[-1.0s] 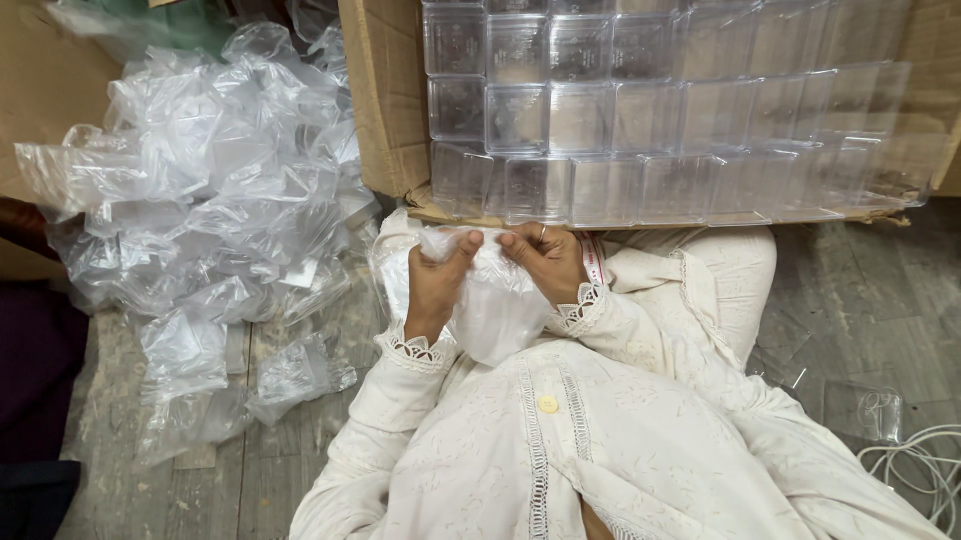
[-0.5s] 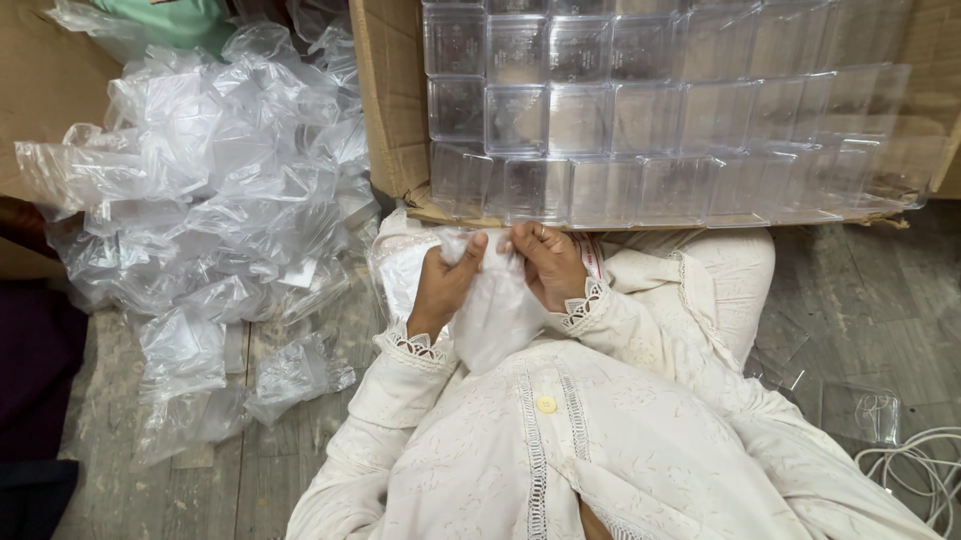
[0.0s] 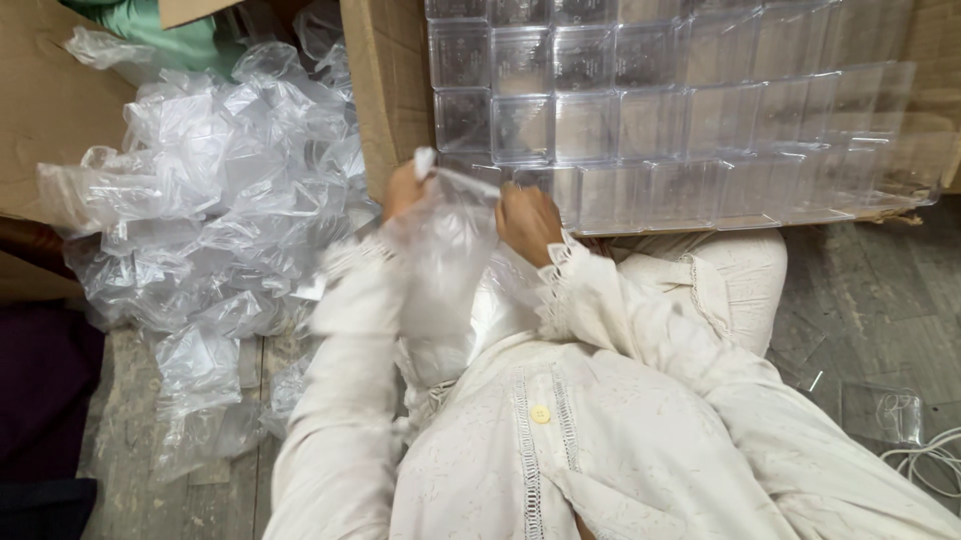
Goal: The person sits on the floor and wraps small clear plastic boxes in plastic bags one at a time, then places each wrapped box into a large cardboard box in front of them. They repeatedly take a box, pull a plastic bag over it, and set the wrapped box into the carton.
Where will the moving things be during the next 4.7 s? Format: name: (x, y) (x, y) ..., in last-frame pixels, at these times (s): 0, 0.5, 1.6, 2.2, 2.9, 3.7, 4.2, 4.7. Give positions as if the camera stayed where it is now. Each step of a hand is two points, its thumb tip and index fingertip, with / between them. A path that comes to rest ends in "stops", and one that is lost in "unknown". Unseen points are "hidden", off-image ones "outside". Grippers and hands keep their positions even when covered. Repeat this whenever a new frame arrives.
clear plastic bag: (455, 247) (468, 274) (458, 341) (430, 288) stops
clear plastic bag: hidden hidden hidden (248, 217) (517, 265) (537, 285) (535, 291) (533, 303)
small white cloth: (423, 162) (385, 230) hidden (282, 276) (446, 214) (478, 236) (490, 249) (480, 255)
left hand: (430, 174)/(441, 168) (410, 222)/(410, 230) (421, 295)/(431, 293) (227, 197)/(230, 223) (495, 206)/(484, 197) (520, 220)/(516, 233) (524, 237)/(514, 258) (518, 251)/(521, 249)
right hand: (504, 205)/(510, 210) (497, 226)/(493, 223) (477, 246)/(477, 252) (499, 245)/(502, 242) (518, 263)/(518, 223) (571, 209)/(561, 213) (560, 225)/(559, 236) (564, 239)/(561, 245)

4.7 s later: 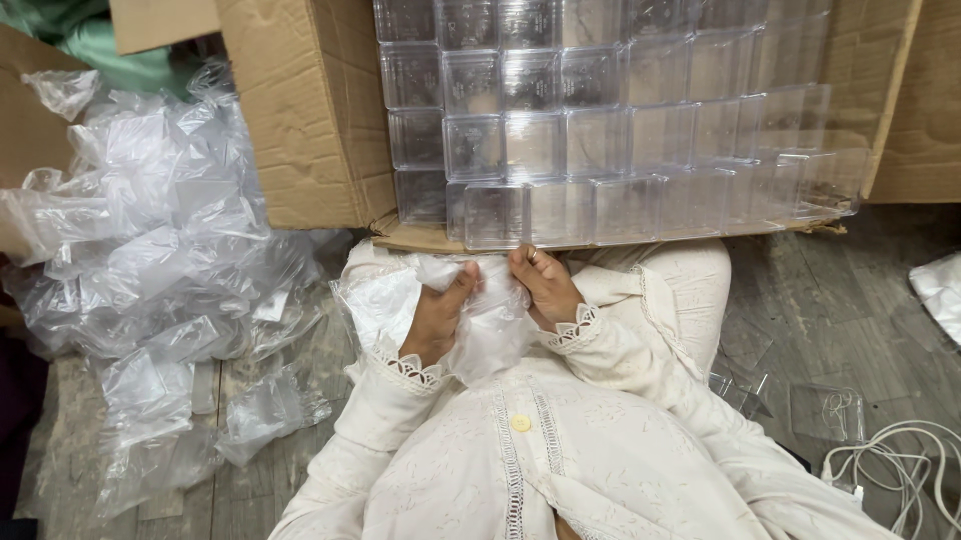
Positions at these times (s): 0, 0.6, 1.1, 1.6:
clear plastic bag: (490, 318) (475, 268) (488, 294) (520, 317)
small white cloth: (435, 272) (430, 189) (431, 238) (430, 388)
left hand: (472, 267)/(476, 265) (451, 202)/(453, 205) (457, 235)/(460, 248) (448, 325)/(473, 325)
right hand: (519, 254)/(517, 261) (527, 202)/(532, 198) (529, 237)/(529, 245) (459, 257)/(460, 244)

